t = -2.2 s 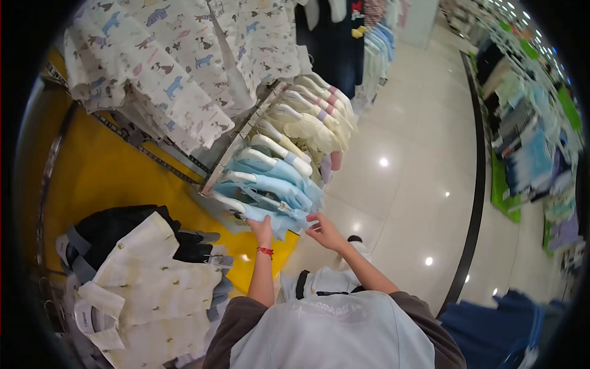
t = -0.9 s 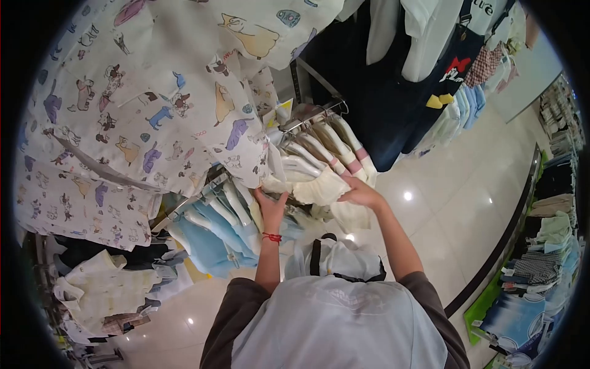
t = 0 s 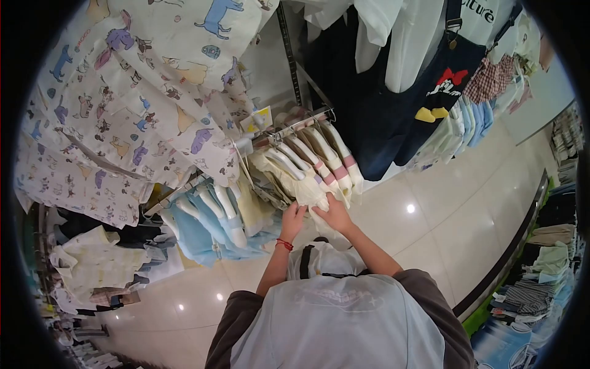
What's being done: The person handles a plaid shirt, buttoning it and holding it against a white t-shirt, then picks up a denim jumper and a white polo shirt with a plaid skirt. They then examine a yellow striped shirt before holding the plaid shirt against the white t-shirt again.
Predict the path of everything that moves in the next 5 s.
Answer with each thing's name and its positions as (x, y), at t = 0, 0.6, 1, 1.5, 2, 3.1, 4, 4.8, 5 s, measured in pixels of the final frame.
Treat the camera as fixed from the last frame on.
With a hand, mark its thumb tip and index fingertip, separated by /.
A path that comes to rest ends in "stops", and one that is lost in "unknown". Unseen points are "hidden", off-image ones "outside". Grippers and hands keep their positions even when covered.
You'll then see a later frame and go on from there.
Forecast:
denim jumper with white t-shirt: (433, 88) (433, 88) (433, 88) (409, 80) (413, 83) (406, 92) (410, 91) (491, 62) (491, 62)
left hand: (305, 206)/(303, 205) (288, 214)/(285, 211) (326, 202)/(311, 190) (381, 148)/(371, 143) (377, 153)/(366, 156) (376, 162)/(367, 160) (405, 165)/(391, 169) (498, 87)/(498, 78) (495, 57)/(487, 43)
right hand: (315, 209)/(324, 197) (321, 215)/(328, 204) (358, 215)/(358, 209) (418, 144)/(420, 137) (436, 162)/(441, 162) (442, 155)/(439, 144) (458, 146)/(458, 146) (501, 96)/(499, 94) (517, 76)/(516, 73)

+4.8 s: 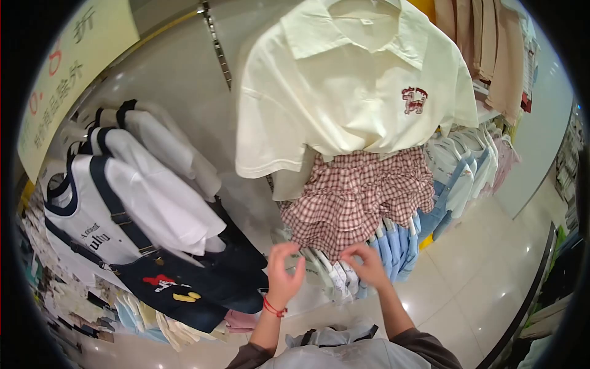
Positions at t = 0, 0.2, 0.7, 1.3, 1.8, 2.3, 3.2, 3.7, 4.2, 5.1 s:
cream polo shirt with plaid skirt on hanger: (355, 125) (355, 125) (355, 125) (348, 122) (355, 114) (362, 109) (382, 185) (353, 265) outside (139, 362)
left hand: (302, 260)/(295, 248) (310, 202)/(289, 184) (324, 128)/(310, 127) (317, 117)/(305, 117) (253, 76)/(241, 66) (273, 30)/(254, 13) (305, 183)/(285, 173) (265, 308)/(236, 305) outside (132, 363)/(127, 363)
right hand: (343, 259)/(343, 255) (405, 198)/(407, 190) (423, 108)/(419, 101) (422, 102)/(412, 102) (440, 63)/(427, 56) (434, 30)/(422, 26) (442, 133)/(432, 124) (435, 206)/(413, 184) (278, 350)/(271, 335) (150, 349)/(143, 341)

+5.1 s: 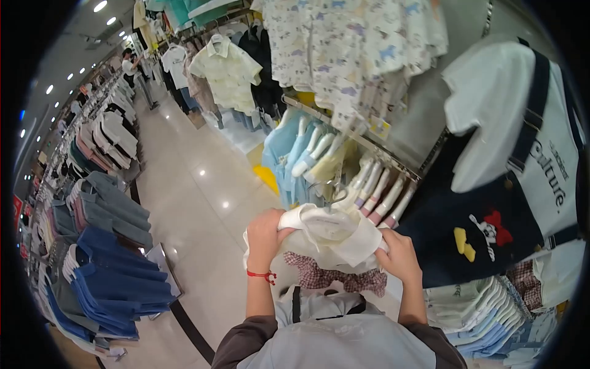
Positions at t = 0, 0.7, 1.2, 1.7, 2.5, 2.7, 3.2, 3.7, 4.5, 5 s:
cream polo shirt with plaid skirt on hanger: (330, 244) (313, 220) (330, 204) (332, 194) (338, 191) (339, 184) stops
yellow striped shirt on hanger: (227, 74) (227, 74) (227, 74) (227, 74) (227, 74) (227, 74) (227, 74) (227, 71) (228, 85) (230, 114)
left hand: (298, 226)/(286, 217) (321, 173)/(327, 160) (318, 166)/(324, 158) (314, 161)/(318, 154) (294, 179)/(305, 169) (276, 178)/(287, 171) (199, 64)/(192, 56) (209, 50)/(205, 49) (205, 70)/(211, 68) (209, 97)/(217, 96)
right hand: (374, 249)/(378, 233) (306, 254)/(317, 254) (313, 206)/(324, 205) (329, 177)/(336, 176) (323, 181)/(335, 180) (318, 178)/(333, 177) (255, 97)/(255, 93) (231, 51)/(239, 46) (237, 63)/(244, 59) (225, 100)/(227, 94)

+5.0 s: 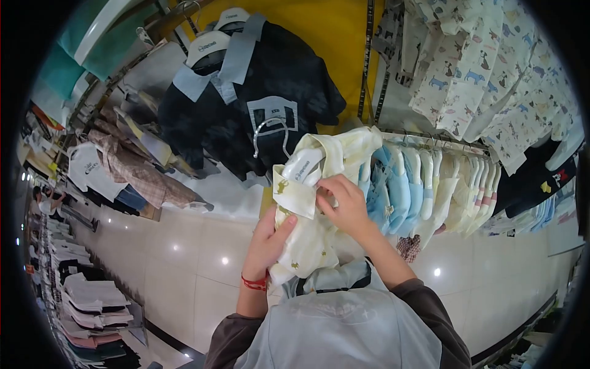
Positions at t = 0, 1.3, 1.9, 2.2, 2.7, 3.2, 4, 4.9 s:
pink plaid shirt: (143, 175) (143, 175) (143, 175) (143, 175) (143, 175) (143, 175) (124, 161) (151, 146)
yellow striped shirt on hanger: (309, 208) (287, 180) (252, 113) (253, 122) (243, 120) (245, 126) stops
left hand: (295, 217)/(294, 200) (225, 158)/(217, 148) (175, 88)/(165, 84) (180, 92)/(172, 90) (176, 106)/(161, 95) (124, 181)/(110, 181) (123, 181)/(120, 175) (110, 160)/(112, 155)
right hand: (321, 197)/(322, 184) (285, 141)/(309, 126) (218, 55)/(251, 40) (220, 62)/(247, 49) (235, 64)/(235, 48) (191, 212)/(191, 209) (111, 169)/(113, 162) (128, 148)/(130, 140)

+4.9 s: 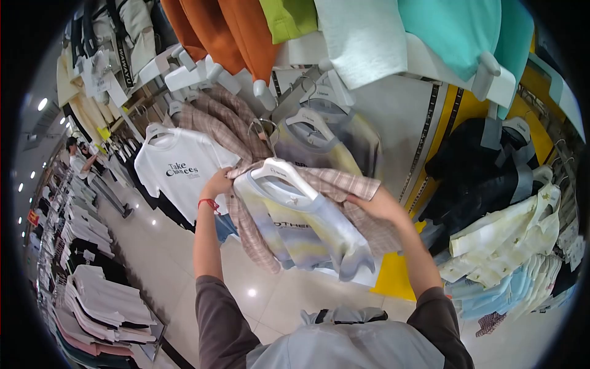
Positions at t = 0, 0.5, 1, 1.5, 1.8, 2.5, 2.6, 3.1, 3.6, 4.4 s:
cream polo shirt with plaid skirt on hanger: (525, 291) (525, 291) (525, 291) (525, 291) (525, 291) (525, 291) (525, 291) (532, 290) (538, 295) (539, 322)
pink plaid shirt: (318, 189) (361, 216) (390, 286) (423, 330) (465, 337) (523, 295) (528, 294) (525, 295) (525, 298) (542, 311)
left hand: (232, 179)/(235, 171) (274, 240)/(274, 237) (347, 304)/(342, 303) (403, 339)/(397, 338) (464, 320)/(464, 321) (535, 273)/(534, 275) (538, 275)/(537, 276) (543, 276)/(538, 280) (546, 269)/(541, 272) unknown
right hand: (348, 200)/(348, 185) (376, 223)/(375, 215) (402, 293)/(405, 294) (451, 335)/(453, 332) (487, 346)/(490, 342) (544, 294)/(545, 289) (546, 276)/(552, 273) (548, 268)/(552, 263) (557, 284)/(559, 279) unknown

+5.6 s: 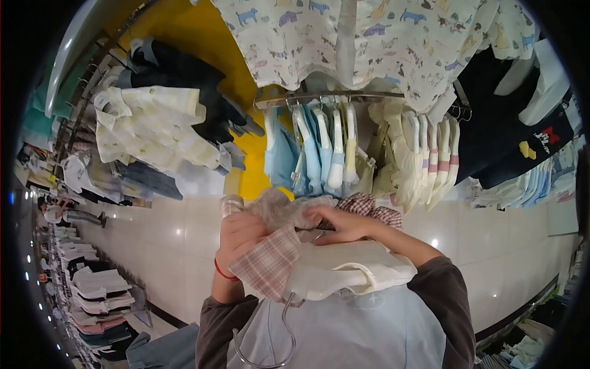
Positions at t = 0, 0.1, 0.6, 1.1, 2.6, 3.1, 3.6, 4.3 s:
cream polo shirt with plaid skirt on hanger: (355, 258) (354, 264) (368, 250) (360, 241) (337, 208) (339, 200) (321, 200) (304, 165)
pink plaid shirt: (272, 235) (272, 241) (303, 232) (302, 207) (360, 187) (363, 163) (348, 169) (351, 150)
left hand: (273, 247)/(268, 235) (274, 253)/(270, 240) (315, 245)/(307, 222) (295, 228)/(288, 216) (284, 218)/(281, 203) (282, 200)/(275, 186) (271, 195)/(266, 176) (263, 133)/(250, 115)
right hand: (320, 241)/(307, 215) (316, 254)/(301, 229) (302, 227)/(296, 217) (343, 176)/(342, 168) (413, 178)/(408, 178) (450, 182)/(448, 177) (378, 230)/(378, 218) (412, 141)/(411, 138)

